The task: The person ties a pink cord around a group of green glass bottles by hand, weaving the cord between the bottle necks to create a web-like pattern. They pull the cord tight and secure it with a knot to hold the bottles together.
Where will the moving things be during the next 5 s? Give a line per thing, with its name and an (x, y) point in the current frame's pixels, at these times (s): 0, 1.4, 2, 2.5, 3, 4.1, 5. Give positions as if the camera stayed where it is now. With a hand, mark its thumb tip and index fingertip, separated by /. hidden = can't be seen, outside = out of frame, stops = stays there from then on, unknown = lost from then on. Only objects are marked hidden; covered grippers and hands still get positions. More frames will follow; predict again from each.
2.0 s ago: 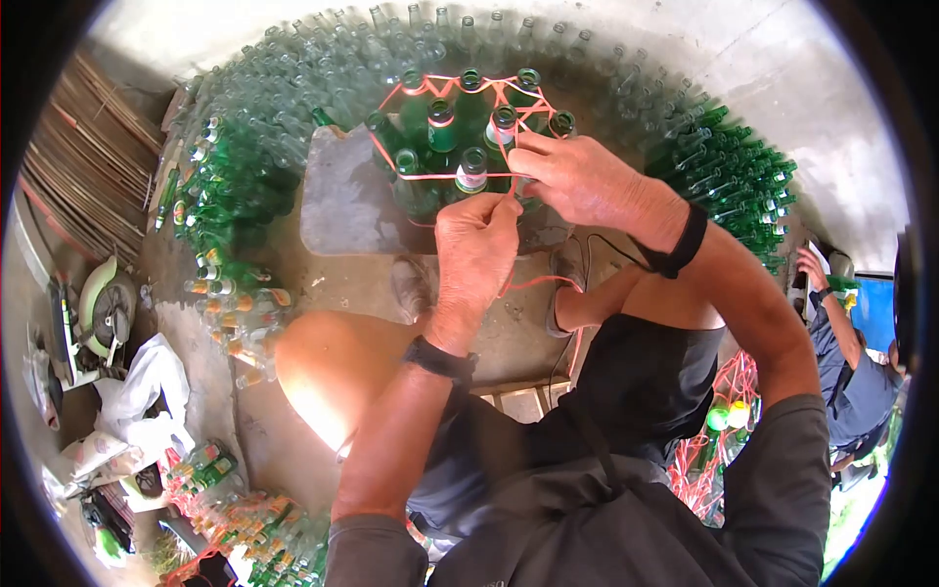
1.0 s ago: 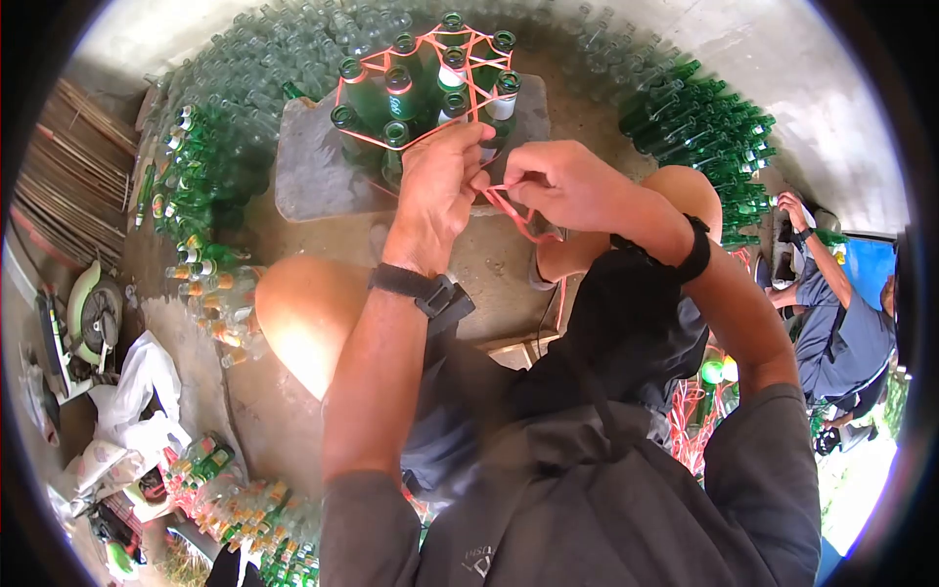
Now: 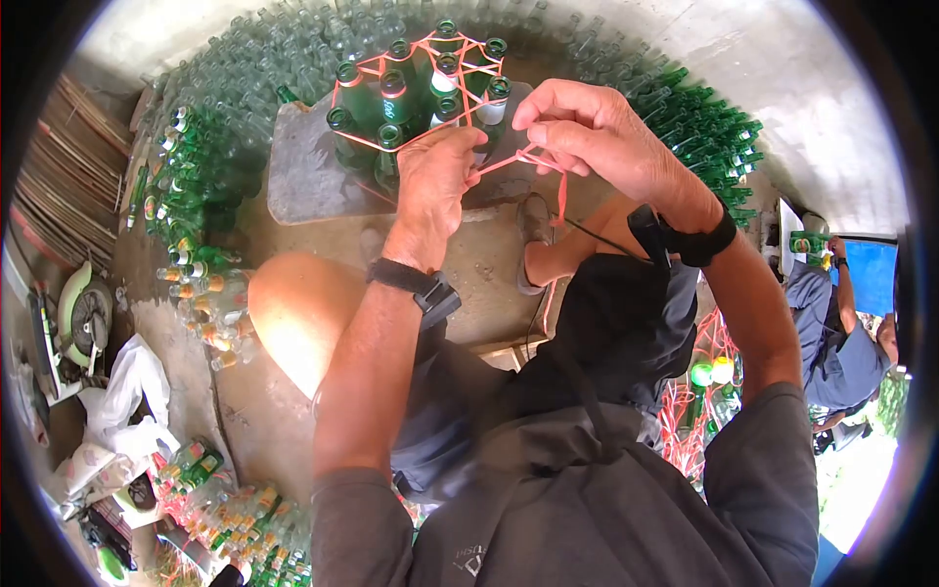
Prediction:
pink cord: (496, 164) (529, 171) (543, 160) (544, 156) (535, 162) (510, 154) (512, 155)
left hand: (475, 130)/(481, 136) (481, 131)/(487, 136) (477, 128)/(484, 136) (472, 131)/(481, 139) (484, 124)/(494, 130) (500, 143)/(502, 141) (501, 145)/(505, 142)
right hand: (540, 131)/(522, 132) (609, 157)/(603, 161) (635, 137)/(629, 139) (644, 132)/(629, 127) (568, 124)/(549, 119) (532, 137)/(514, 136) (520, 141)/(517, 153)

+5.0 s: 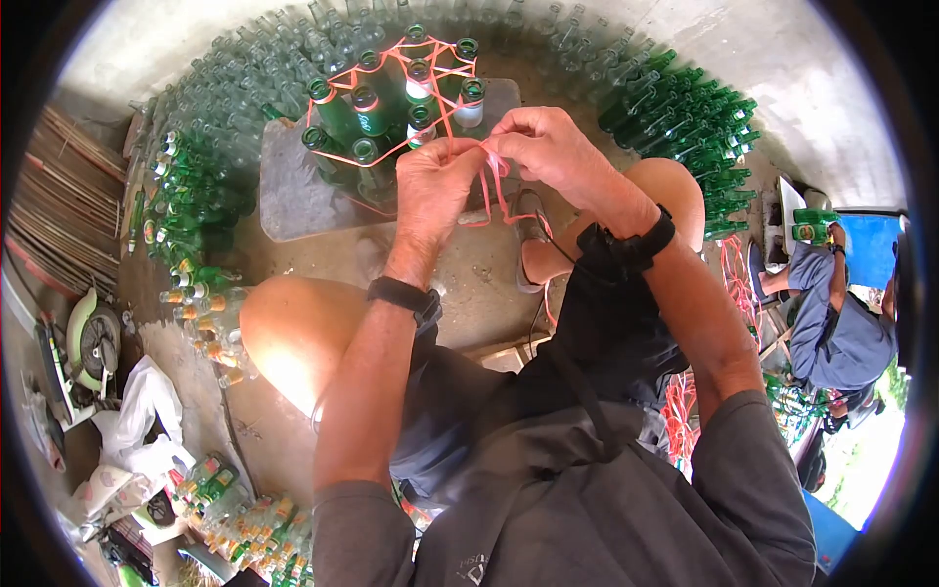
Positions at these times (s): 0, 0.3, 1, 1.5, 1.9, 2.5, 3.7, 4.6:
pink cord: (491, 158) (494, 155) (498, 154) (502, 164) (503, 169) (496, 151) (530, 211) (439, 97)
left hand: (479, 149)/(484, 145) (485, 152)/(486, 151) (489, 155)/(488, 155) (487, 160)/(487, 157) (478, 163)/(482, 161) (485, 158)/(482, 154) (452, 145)/(456, 150) (438, 120)/(433, 131)
right hand: (497, 144)/(496, 156) (497, 137)/(494, 148) (498, 123)/(497, 131) (533, 70)/(535, 71) outside unknown

